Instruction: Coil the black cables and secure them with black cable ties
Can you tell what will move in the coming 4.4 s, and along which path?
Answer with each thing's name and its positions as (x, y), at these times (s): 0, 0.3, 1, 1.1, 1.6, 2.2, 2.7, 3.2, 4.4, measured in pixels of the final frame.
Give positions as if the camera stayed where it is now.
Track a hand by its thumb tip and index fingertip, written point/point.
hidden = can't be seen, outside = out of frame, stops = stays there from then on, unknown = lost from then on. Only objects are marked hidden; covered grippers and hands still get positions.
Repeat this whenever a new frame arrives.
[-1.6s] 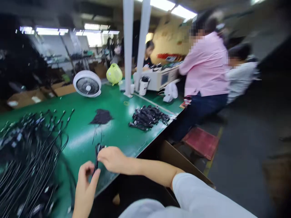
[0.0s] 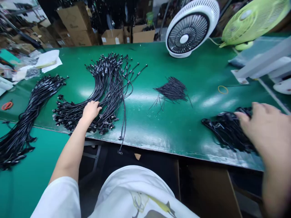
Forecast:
black cable: hidden hidden (112, 80) (115, 67) (145, 78) (165, 111) (143, 99) (139, 97) (151, 118)
left hand: (100, 106)/(98, 102) (100, 100)/(102, 97) (95, 96)/(92, 86) (110, 93)/(104, 78) (95, 88)/(98, 89) (149, 110)/(152, 118) (124, 95)/(133, 96) (129, 91)/(137, 93) (146, 111)/(146, 127)

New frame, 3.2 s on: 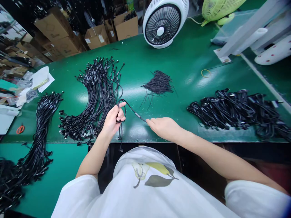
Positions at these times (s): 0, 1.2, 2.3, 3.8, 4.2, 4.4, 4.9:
black cable: (125, 104) (136, 121) (131, 113) (143, 126) (144, 139) (143, 138) (143, 145)
left hand: (114, 103)/(121, 103) (132, 116)/(134, 128) (122, 110)/(126, 120) (148, 135)/(146, 138) (148, 132)/(150, 141) (147, 131)/(147, 141) (147, 140)/(151, 146)
right hand: (154, 122)/(151, 121) (143, 109)/(142, 117) (138, 117)/(137, 110) (149, 114)/(144, 111) (146, 139)/(147, 133) (148, 136)/(149, 135) (150, 138)/(149, 140)

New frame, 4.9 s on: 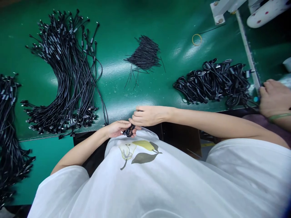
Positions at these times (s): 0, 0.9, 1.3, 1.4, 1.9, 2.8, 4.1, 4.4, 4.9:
black cable: (129, 130) (131, 131) hidden hidden hidden (119, 99) (124, 123) (123, 105) (120, 111)
black cable tie: hidden hidden hidden hidden hidden hidden hidden (123, 106) (122, 112)
right hand: (135, 122)/(134, 124) (136, 127)/(136, 123) (138, 122)/(133, 119) (136, 125)/(130, 120) (135, 124)/(136, 121) (165, 69)/(165, 71) (128, 117)/(132, 116) (124, 107)/(128, 109) (124, 111)/(126, 114)

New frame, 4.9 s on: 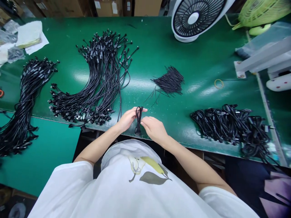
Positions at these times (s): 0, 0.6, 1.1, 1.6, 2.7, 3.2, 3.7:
black cable: (139, 120) (143, 115) (147, 111) (206, 114) hidden hidden hidden
black cable: hidden hidden hidden hidden (106, 83) (167, 82) (149, 124)
left hand: (140, 113)/(147, 114) (145, 119)/(148, 113) (145, 109)/(146, 104) (142, 113)/(141, 104) unknown
right hand: (143, 121)/(142, 125) (145, 117)/(142, 120) (150, 121)/(149, 111) (214, 121)/(207, 118) (128, 56)/(126, 59) (194, 98)/(181, 94) (158, 118)/(157, 115)

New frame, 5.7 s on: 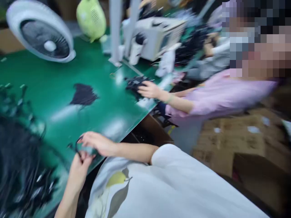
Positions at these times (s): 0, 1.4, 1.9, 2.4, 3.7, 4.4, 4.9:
black cable: (79, 153) (88, 145) (94, 146) (87, 150) (68, 146) (85, 144) (87, 140)
right hand: (81, 140)/(84, 144) (74, 136)/(81, 149) (79, 139)/(82, 147) (81, 134)/(80, 137) (81, 147)/(80, 149) (75, 143)/(81, 143) (76, 140)/(83, 138)

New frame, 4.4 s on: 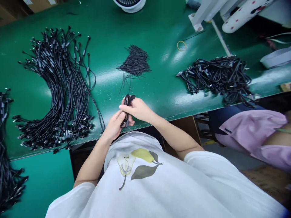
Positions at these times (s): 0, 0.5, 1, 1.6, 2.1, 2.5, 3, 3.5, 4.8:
black cable: (127, 111) (130, 108) (129, 111) (130, 115) (133, 118) (135, 113) (131, 114) stops
left hand: (127, 111)/(129, 115) (127, 114)/(129, 115) (129, 115)/(131, 118) (132, 123)/(134, 124) (131, 117)/(141, 125) (135, 117)/(141, 121) (130, 112)/(132, 122) (132, 122)/(129, 126) (129, 121)/(127, 126)
right hand: (119, 106)/(122, 108) (122, 103)/(126, 104) (121, 101)/(121, 103) (123, 108)/(126, 111) (127, 111)/(131, 114) (128, 106)/(130, 107) (126, 109)/(126, 114) (123, 118)/(121, 119) (126, 127)/(125, 126)

